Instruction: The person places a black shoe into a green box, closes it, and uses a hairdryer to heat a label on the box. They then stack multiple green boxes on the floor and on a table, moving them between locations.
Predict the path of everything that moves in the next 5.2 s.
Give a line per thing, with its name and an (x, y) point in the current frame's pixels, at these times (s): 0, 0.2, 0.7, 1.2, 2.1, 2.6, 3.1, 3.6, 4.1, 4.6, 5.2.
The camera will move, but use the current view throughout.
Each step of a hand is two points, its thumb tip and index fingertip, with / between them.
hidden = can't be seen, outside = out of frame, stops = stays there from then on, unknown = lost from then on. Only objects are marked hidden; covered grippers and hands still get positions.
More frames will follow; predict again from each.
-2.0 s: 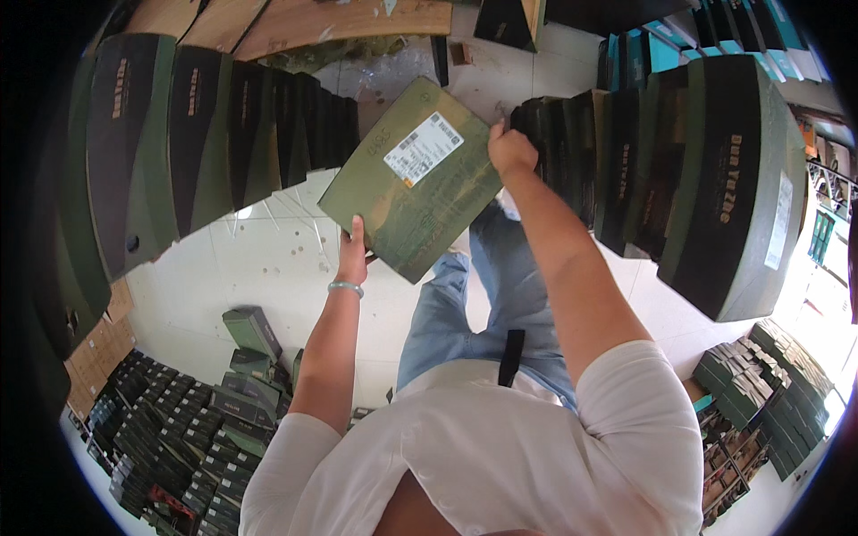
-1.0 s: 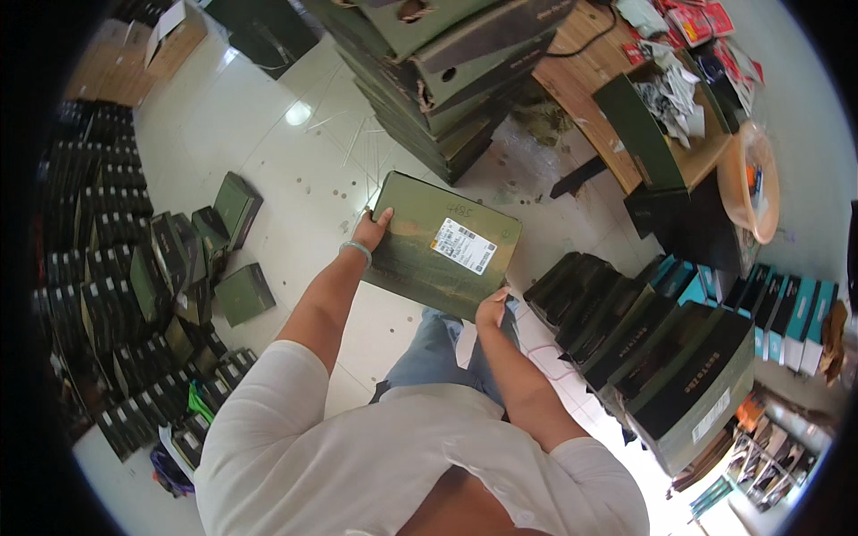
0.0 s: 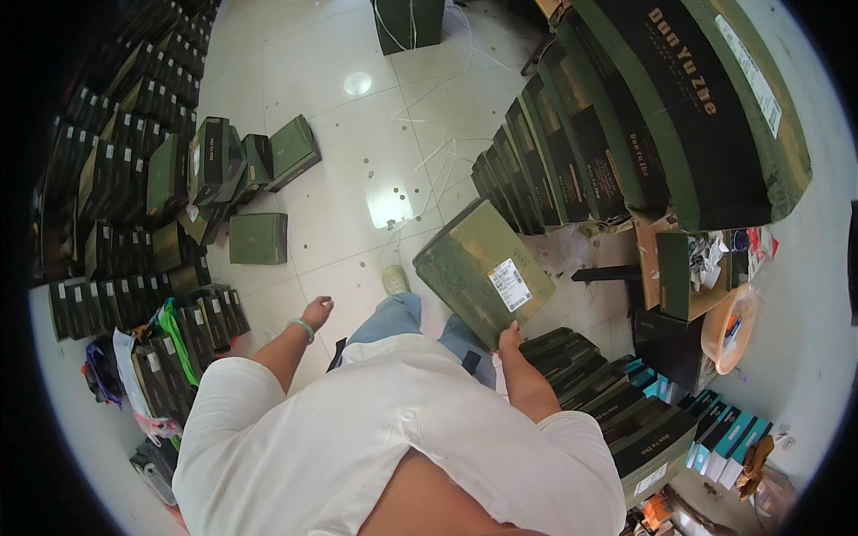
green shoebox with white label: (483, 272) (464, 243) (470, 193) (476, 184) (476, 195) stops
tall stack of green shoeboxes: (623, 418) (623, 418) (623, 418) (623, 418) (623, 418) (623, 418) (623, 418) (620, 429) (615, 429) (620, 428) (602, 384)
left hand: (336, 301)/(333, 299) (303, 285)/(301, 284) (320, 273)/(318, 270) (344, 274)/(342, 267) (424, 229)/(422, 229) (531, 344)/(538, 333) (644, 466)/(659, 460) (631, 453)/(648, 443) (638, 456)/(644, 425) (641, 450)/(647, 419) (642, 403)/(634, 367)
right hand: (515, 317)/(512, 320) (490, 300)/(485, 305) (483, 257)/(476, 266) (479, 249)/(474, 258) (431, 366)/(425, 366) (406, 427)/(402, 422) (522, 472)/(517, 467) (665, 462)/(667, 463) (679, 450)/(684, 451) (683, 447)/(689, 447) (673, 416)/(675, 415)

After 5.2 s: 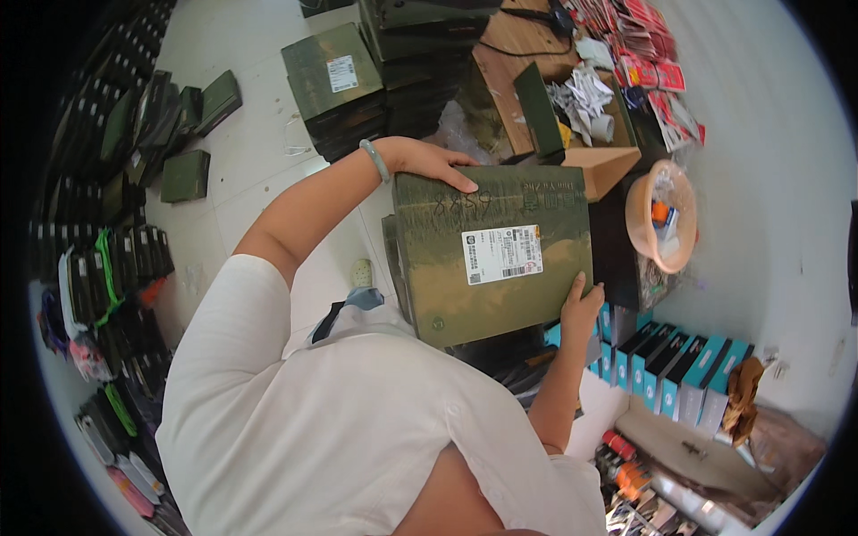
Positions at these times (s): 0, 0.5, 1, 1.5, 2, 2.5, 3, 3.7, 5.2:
tall stack of green shoeboxes: (485, 261) (491, 242) (484, 238) (482, 161) (483, 113) (487, 130) (483, 113) (478, 112) (429, 90)
left hand: (479, 193)/(479, 178) (421, 197)/(412, 167) (406, 231)/(394, 208) (395, 224)/(386, 214) (352, 165)/(354, 162) (320, 232)/(323, 233) (299, 270)/(304, 271) (300, 270)/(304, 271) (201, 247)/(205, 245)
right hand: (581, 276)/(592, 288) (586, 267)/(600, 258) (592, 264)/(600, 262) (551, 193)/(557, 208) (528, 152)/(531, 162) (548, 156)/(540, 163) (550, 135)/(539, 141) (546, 131)/(532, 145) (281, 137)/(295, 133)

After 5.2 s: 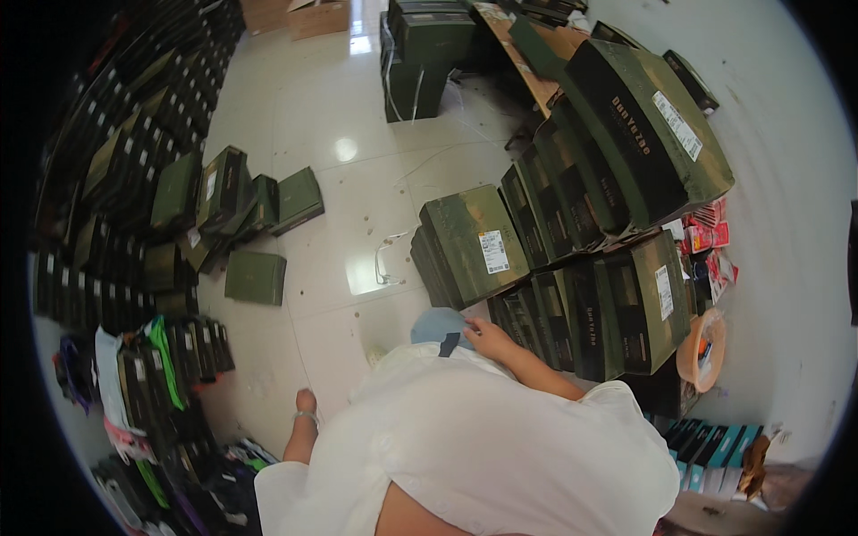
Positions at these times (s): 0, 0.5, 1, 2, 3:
open empty green shoebox: (543, 48) (543, 48) (543, 48) (565, 45) (577, 22)
left hand: (311, 386)/(312, 382) (307, 303)/(307, 303) (279, 197)/(278, 200) (526, 60)/(530, 58) (575, 48)/(576, 54)
right hand: (464, 332)/(467, 321) (416, 242)/(422, 238) (435, 196)/(442, 202) (511, 127)/(511, 136) (589, 79)/(587, 99)

